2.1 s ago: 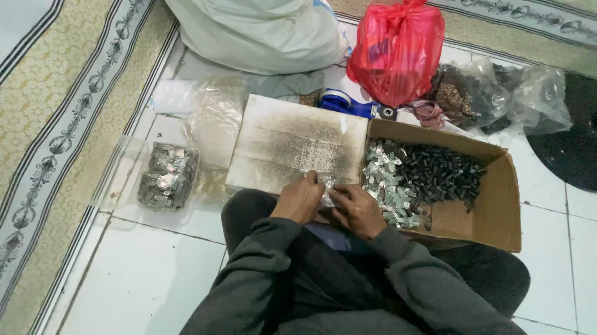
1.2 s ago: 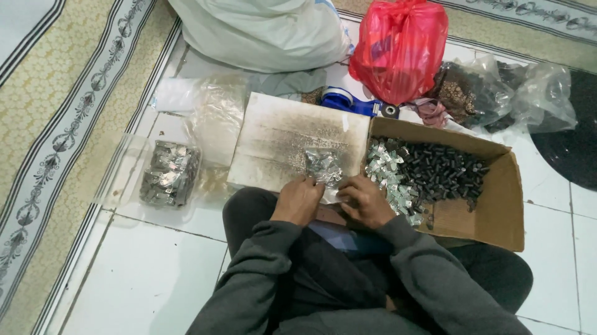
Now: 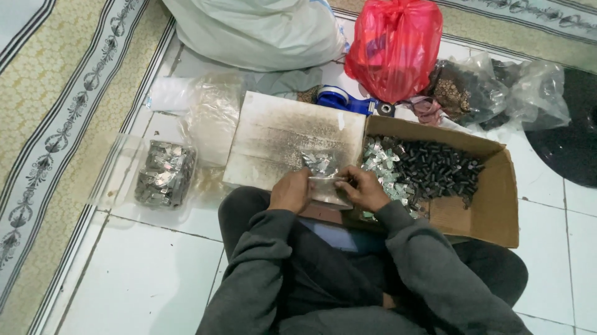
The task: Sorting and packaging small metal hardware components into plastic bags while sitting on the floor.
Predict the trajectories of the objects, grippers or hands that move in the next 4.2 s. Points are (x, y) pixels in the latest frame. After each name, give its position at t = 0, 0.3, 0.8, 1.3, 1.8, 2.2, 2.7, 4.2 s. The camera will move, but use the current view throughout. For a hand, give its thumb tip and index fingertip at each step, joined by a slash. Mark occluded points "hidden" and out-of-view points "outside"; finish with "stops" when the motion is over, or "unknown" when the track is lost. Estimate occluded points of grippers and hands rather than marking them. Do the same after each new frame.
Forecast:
left hand: (309, 184)/(309, 178) (312, 183)/(304, 174) (313, 178)/(307, 175) (313, 182)/(304, 176) (310, 170)/(310, 181) (308, 169)/(308, 177) (312, 170)/(306, 177) (311, 170)/(316, 139)
right hand: (338, 186)/(338, 178) (335, 183)/(336, 169) (336, 180)/(338, 173) (337, 179)/(338, 166) (337, 172)/(338, 170) (337, 170)/(340, 170) (336, 169)/(338, 169) (332, 171)/(329, 145)

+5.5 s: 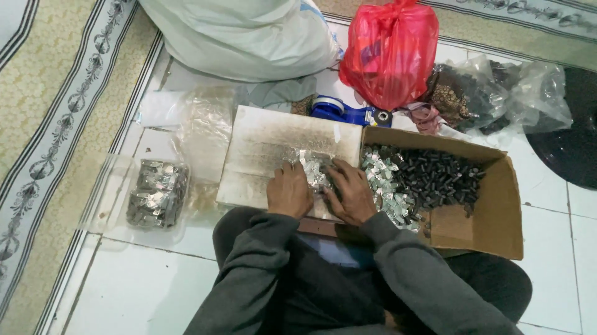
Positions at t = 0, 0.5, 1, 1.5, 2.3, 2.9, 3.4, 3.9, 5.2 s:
small clear bag of silver metal clips: (314, 170) (324, 186) (324, 186) (324, 186) (324, 186) (324, 186) (324, 186) (324, 186) (314, 170)
strip of clear adhesive tape: hidden hidden hidden (368, 110) (369, 117) (383, 120) (366, 155) (336, 182) (316, 149)
left hand: (307, 187)/(298, 172) (339, 138)/(334, 122) (342, 122)/(340, 106) (358, 125)/(353, 107) (364, 122)/(369, 117) (387, 125)/(380, 109) (368, 154)/(362, 155) (339, 194)/(336, 193) (311, 171)/(305, 142)
right hand: (324, 187)/(326, 168) (379, 117)/(379, 110) (358, 112)/(356, 115) (373, 114)/(383, 119) (371, 123)/(376, 126) (399, 129)/(394, 120) (369, 177)/(367, 161) (340, 207)/(330, 164) (325, 170)/(333, 139)

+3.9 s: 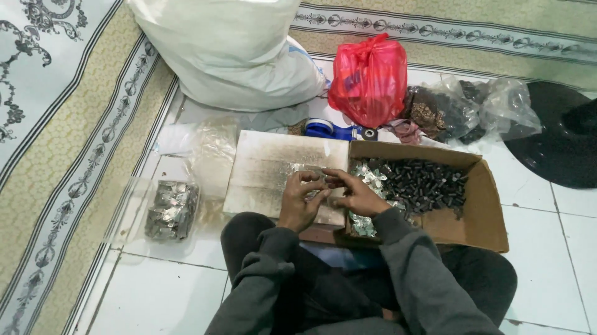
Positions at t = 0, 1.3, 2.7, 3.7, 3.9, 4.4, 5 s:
strip of clear adhesive tape: (325, 182) (309, 160) (315, 168) stops
left hand: (327, 192)/(325, 192) (306, 179)/(299, 155) (302, 196)/(294, 185) (298, 183)/(296, 184) (298, 182)/(296, 183) (295, 181)/(293, 183) (309, 178)/(309, 176)
right hand: (331, 205)/(320, 169) (318, 177)/(323, 151) (323, 189)/(339, 156) (322, 187)/(342, 168) (325, 185)/(342, 169) (326, 186)/(343, 169) (325, 184)/(335, 165)

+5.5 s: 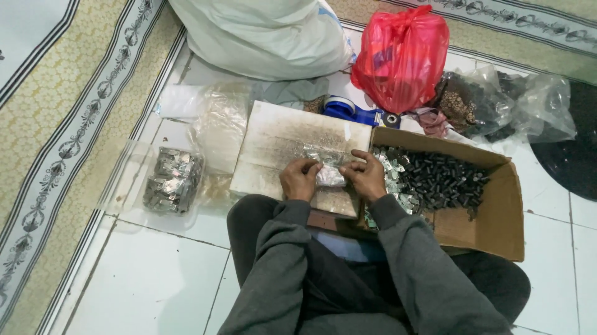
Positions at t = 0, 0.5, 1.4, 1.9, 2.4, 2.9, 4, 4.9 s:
left hand: (318, 165)/(315, 162) (318, 166)/(314, 164) (319, 167)/(315, 166) (319, 169)/(315, 167) (326, 175)/(312, 166) (327, 175)/(313, 166) (313, 174)/(311, 134) (324, 167)/(308, 162)
right hand: (341, 169)/(354, 151) (346, 154)/(351, 154) (334, 169)/(340, 160) (330, 170)/(338, 162) (333, 158)/(339, 156) (338, 153)/(339, 148) (334, 180)/(335, 156) (351, 164)/(349, 156)

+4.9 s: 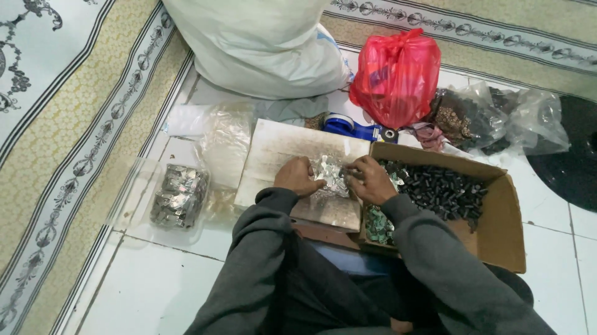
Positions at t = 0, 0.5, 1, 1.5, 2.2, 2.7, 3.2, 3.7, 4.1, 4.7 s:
small clear bag of silver metal clips: (331, 174) (333, 175) (320, 174) (213, 197) (166, 204) (129, 184) (139, 186) stops
left hand: (324, 182)/(309, 177) (332, 193)/(307, 161) (325, 187)/(315, 170) (211, 200)/(206, 200) (172, 218)/(154, 215) (137, 192)/(116, 198) (156, 193)/(140, 193) (148, 190)/(136, 182) (144, 199)/(146, 198) (217, 180)/(210, 175)
right hand: (351, 179)/(348, 170) (333, 191)/(341, 168) (335, 163)/(338, 156) (225, 183)/(226, 176) (179, 199)/(185, 188) (147, 197)/(142, 169) (157, 200)/(144, 176) (155, 195)/(140, 169) (193, 172)/(199, 155) (326, 208)/(332, 193)

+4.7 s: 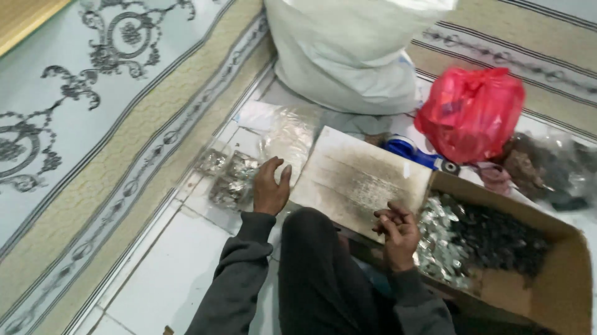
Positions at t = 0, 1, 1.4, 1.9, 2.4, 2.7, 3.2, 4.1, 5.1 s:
handful of silver metal clips: hidden hidden hidden hidden (436, 264) (436, 258) (442, 234) (441, 202) (458, 237)
left hand: (288, 167)/(281, 161) (432, 249)/(423, 221) (426, 256)/(417, 231) (428, 259)/(417, 238) (441, 245)/(423, 246) (434, 239)/(422, 244) (441, 227)/(438, 234) (435, 192)/(436, 204) (432, 214)/(450, 220)
right hand: (383, 217)/(392, 204) (427, 231)/(430, 207) (423, 245)/(419, 227) (415, 254)/(412, 244) (441, 254)/(425, 241) (436, 240)/(427, 243) (440, 223)/(435, 226) (456, 195)/(456, 193) (490, 222)/(467, 221)

